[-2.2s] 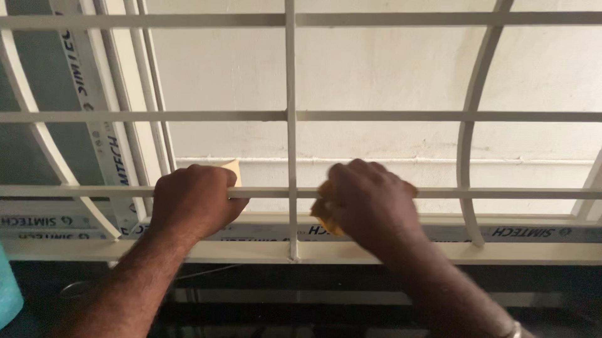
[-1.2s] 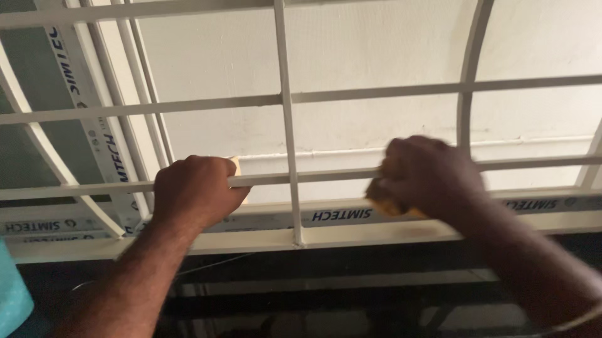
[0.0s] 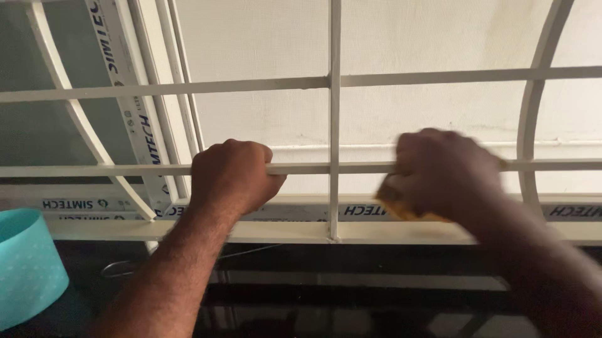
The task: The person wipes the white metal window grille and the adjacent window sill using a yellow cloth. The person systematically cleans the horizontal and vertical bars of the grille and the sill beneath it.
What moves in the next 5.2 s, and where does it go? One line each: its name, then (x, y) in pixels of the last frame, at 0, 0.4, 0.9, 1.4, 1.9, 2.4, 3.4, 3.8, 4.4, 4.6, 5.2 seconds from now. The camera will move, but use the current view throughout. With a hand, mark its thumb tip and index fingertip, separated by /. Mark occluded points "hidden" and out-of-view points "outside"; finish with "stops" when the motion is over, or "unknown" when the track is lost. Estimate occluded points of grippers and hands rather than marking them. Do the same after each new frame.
yellow cloth: (400, 197) (390, 192) (370, 194) (440, 185) (362, 194) (409, 196) (357, 199) (446, 177) (360, 191) (435, 182) (350, 202)
right hand: (389, 178)/(405, 177) (387, 179)/(401, 176) (369, 180)/(380, 175) (436, 164)/(451, 173) (360, 184)/(380, 179) (410, 186)/(426, 186) (349, 186)/(365, 184) (430, 168)/(454, 159) (352, 184)/(368, 171) (420, 173)/(439, 164) (344, 180)/(357, 177)

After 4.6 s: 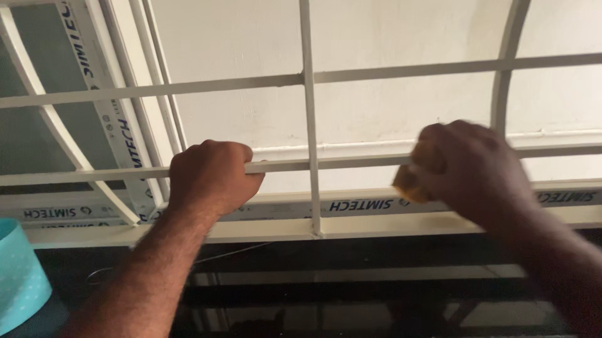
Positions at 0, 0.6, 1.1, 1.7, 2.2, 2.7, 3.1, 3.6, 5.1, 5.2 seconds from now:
yellow cloth: (417, 177) (336, 198) (416, 176) (343, 170) (352, 164) (357, 168) (372, 165) (333, 169) (436, 158) (436, 159)
right hand: (402, 168)/(420, 159) (329, 176)/(342, 173) (408, 159)/(424, 160) (345, 189)/(344, 159) (346, 175)/(365, 174) (338, 194)/(355, 180) (356, 182)/(385, 177) (328, 174)/(353, 176) (422, 179)/(425, 174) (424, 183)/(434, 180)

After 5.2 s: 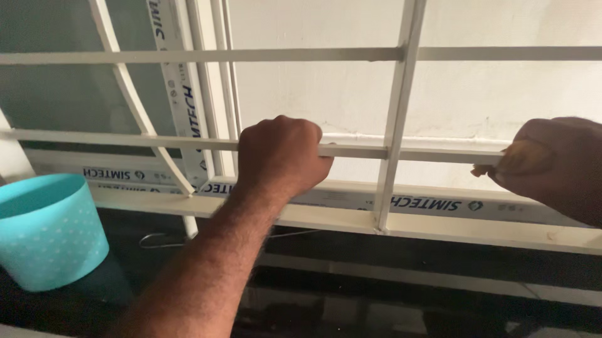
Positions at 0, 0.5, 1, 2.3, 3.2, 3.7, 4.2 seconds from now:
yellow cloth: (517, 158) (408, 159) (485, 159) (413, 162) (417, 158) (498, 157) (429, 152)
left hand: (327, 156)/(308, 159) (324, 157)/(307, 161) (323, 153)/(302, 161) (315, 161)/(303, 163) (319, 161)/(305, 159) (315, 158)/(305, 150) (315, 158)/(306, 156)
right hand: (499, 183)/(511, 182) (404, 164)/(420, 164) (470, 175)/(494, 169) (417, 165)/(423, 169) (420, 158)/(431, 167) (486, 167)/(502, 171) (423, 164)/(434, 161)

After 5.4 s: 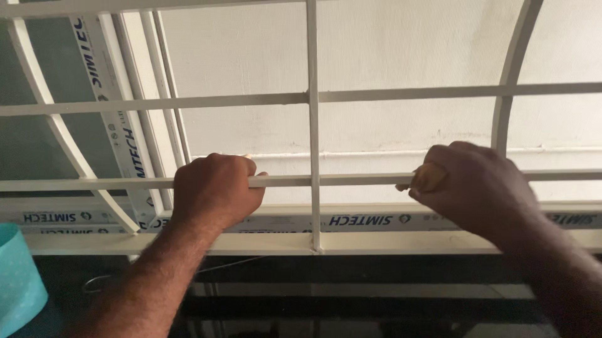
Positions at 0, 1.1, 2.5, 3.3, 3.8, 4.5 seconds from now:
yellow cloth: (427, 177) (354, 188) (382, 177) (377, 178) (375, 180) (326, 182)
left hand: (258, 188)/(251, 179) (282, 153)/(259, 183) (263, 186)/(242, 186) (261, 187)/(240, 185) (259, 188)/(236, 184) (255, 188)/(239, 185)
right hand: (411, 195)/(431, 189) (352, 199)/(365, 199) (365, 186)/(387, 181) (360, 185)/(383, 177) (357, 188)/(379, 177) (323, 190)/(336, 183)

